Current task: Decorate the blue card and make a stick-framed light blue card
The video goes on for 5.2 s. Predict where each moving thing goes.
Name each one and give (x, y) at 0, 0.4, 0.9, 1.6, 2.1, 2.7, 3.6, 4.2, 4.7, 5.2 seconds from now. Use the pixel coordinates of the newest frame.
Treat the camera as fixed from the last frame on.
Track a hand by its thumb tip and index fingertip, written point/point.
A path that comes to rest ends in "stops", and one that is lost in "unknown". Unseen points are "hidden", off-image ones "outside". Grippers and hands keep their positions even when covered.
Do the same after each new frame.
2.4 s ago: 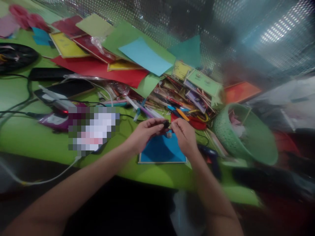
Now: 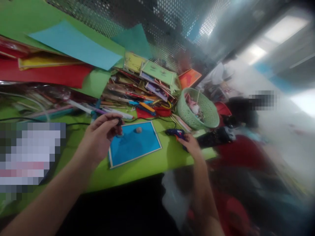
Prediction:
small black button: (120, 122) (123, 119) (126, 119) (129, 120) (126, 119) (127, 120) (122, 106) hidden hidden hidden
dark blue glue gun: (178, 134) (183, 128) (161, 114) (158, 123) (164, 120) (163, 120) (181, 131) (182, 134) (178, 128) (183, 139)
left hand: (121, 120)/(120, 117) (127, 123)/(123, 113) (129, 122)/(126, 115) (130, 125)/(130, 116) (128, 124)/(126, 116) (129, 124)/(126, 117) (122, 113)/(127, 107) (120, 121)/(121, 116) (113, 147)/(116, 141) (110, 155)/(114, 144)
right hand: (178, 138)/(181, 137) (179, 139)/(179, 135) (162, 124)/(158, 126) (162, 130)/(158, 133) (166, 127)/(162, 129) (163, 128)/(160, 130) (178, 135)/(177, 138) (182, 137)/(178, 139) (179, 131)/(175, 132) (184, 140)/(182, 140)

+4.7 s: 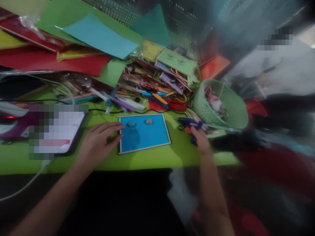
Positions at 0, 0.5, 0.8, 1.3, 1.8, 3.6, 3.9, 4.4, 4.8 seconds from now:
dark blue glue gun: (191, 124) (196, 137) (193, 135) (180, 132) stops
stick-framed blue card: (144, 133) (144, 133) (144, 133) (144, 133) (135, 139) (179, 61) (174, 55) stops
light blue paper sheet: (100, 37) (100, 37) (100, 37) (100, 37) (100, 37) (100, 37) (100, 37) (100, 32) (132, 112)
left hand: (122, 134)/(126, 129) (120, 141)/(125, 131) (114, 143)/(121, 133) (110, 145)/(117, 135) (106, 145)/(110, 130) (108, 130)/(116, 121) (110, 131)/(118, 124) (108, 133)/(117, 125) (86, 136)/(78, 119)
right hand: (191, 127)/(188, 128) (196, 138)/(195, 138) (197, 138)/(199, 141) (160, 154)/(156, 149) (157, 150)/(158, 153) (191, 56)/(195, 53) (135, 59)/(133, 42) (133, 48)/(126, 45) (174, 122)/(161, 117)

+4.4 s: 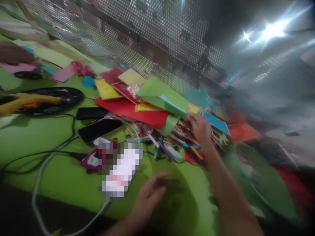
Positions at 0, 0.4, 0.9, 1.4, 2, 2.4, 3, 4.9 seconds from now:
light blue paper sheet: (173, 105) (188, 172) (183, 197) (181, 191) stops
wooden chopstick: hidden hidden hidden hidden hidden (212, 165) (199, 186) hidden
red and clear chopstick wrapper: hidden hidden hidden hidden (192, 128) (201, 170) (189, 190) outside
left hand: (165, 186)/(168, 176) (150, 185)/(148, 167) (170, 213)/(176, 195) (168, 200)/(173, 184) (169, 198)/(175, 183) (174, 193)/(176, 173) (175, 194)/(174, 207) outside/(97, 230)
right hand: (192, 118)/(186, 113) (223, 193)/(212, 185) outside/(194, 208) (196, 148)/(191, 144) (198, 136)/(196, 134) (202, 171)/(204, 168) (212, 177)/(203, 182) (229, 178)/(222, 177)

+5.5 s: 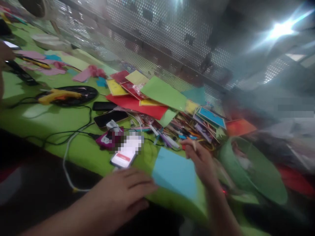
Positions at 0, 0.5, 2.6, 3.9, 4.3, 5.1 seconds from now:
wooden chopstick: (193, 146) (193, 180) (197, 186) (214, 174) (209, 168) (181, 164)
wooden chopstick: hidden hidden hidden (203, 174) (200, 165) (178, 159)
large green paper sheet: (164, 93) (169, 95) (191, 109) stops
plastic pack of chopsticks: hidden hidden (154, 91) (164, 101) stops
left hand: (143, 196)/(157, 190) (159, 103)/(164, 96) (150, 91)/(148, 86) unknown
right hand: (186, 146)/(180, 145) (189, 174)/(184, 171) (193, 178)/(186, 175) (215, 165)/(203, 163) (216, 162)/(200, 156) (187, 163)/(184, 162)

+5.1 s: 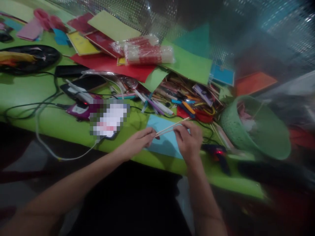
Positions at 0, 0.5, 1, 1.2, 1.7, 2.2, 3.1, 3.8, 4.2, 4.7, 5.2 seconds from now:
light blue paper sheet: (165, 138) (165, 138) (165, 138) (165, 138) (165, 138) (165, 152) (166, 144) stops
wooden chopstick: (171, 129) (161, 141) (164, 149) (168, 137) (164, 139) (168, 148) (163, 126) (165, 126) (172, 127) stops
wooden chopstick: (172, 126) (146, 108) (137, 124) stops
left hand: (154, 132)/(155, 139) (137, 121)/(138, 109) (152, 143)/(158, 134) (151, 143)/(157, 135) (145, 138)/(148, 125) (142, 139)/(146, 125) (152, 139)/(156, 130) stops
right hand: (178, 128)/(174, 128) (174, 145)/(171, 146) (179, 154)/(174, 152) (182, 145)/(178, 144) (177, 144)/(175, 145) (180, 154)/(178, 153) (175, 130)/(173, 130) (174, 130)/(171, 130) (197, 125)/(194, 123) (191, 132)/(188, 134) (191, 131)/(187, 134)

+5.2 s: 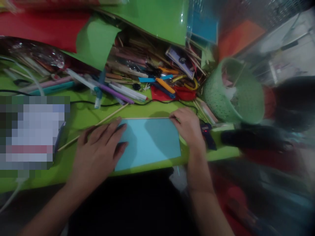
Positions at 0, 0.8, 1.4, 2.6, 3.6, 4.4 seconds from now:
wooden chopstick: (94, 127) (94, 127) (94, 127) (100, 120) (95, 121) (176, 151)
left hand: (123, 141)/(128, 125) (125, 140)/(129, 127) (109, 134)/(113, 119) (84, 131)/(86, 131) (70, 140)/(84, 126) (162, 155)/(167, 146)
right hand: (173, 116)/(170, 120) (166, 119)/(161, 121) (165, 117)/(162, 115) (157, 150)/(151, 141) (163, 151)/(158, 149) (174, 153)/(171, 146)

